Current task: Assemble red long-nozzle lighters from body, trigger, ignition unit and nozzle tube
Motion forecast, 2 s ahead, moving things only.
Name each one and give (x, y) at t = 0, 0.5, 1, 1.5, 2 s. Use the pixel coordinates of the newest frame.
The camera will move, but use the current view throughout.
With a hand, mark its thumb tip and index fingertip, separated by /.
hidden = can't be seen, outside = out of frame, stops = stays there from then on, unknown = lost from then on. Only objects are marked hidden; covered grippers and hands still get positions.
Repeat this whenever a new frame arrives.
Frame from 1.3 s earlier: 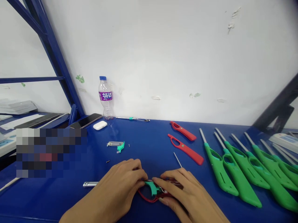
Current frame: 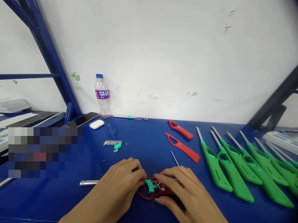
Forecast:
red lighter body with green trigger and metal nozzle: (153, 188) (149, 182) (151, 182) (152, 182) (155, 182)
left hand: (140, 178)/(143, 186) (133, 170)/(137, 178) (132, 170)/(139, 179) (134, 171)/(139, 179) (147, 185)/(155, 182)
right hand: (160, 194)/(155, 178) (166, 181)/(159, 176) (173, 178)/(160, 175) (175, 179)/(159, 176) (171, 178)/(159, 176)

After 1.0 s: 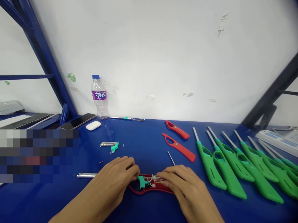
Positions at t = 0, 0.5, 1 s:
left hand: (128, 172)/(135, 181) (131, 173)/(135, 181) (143, 187)/(151, 183)

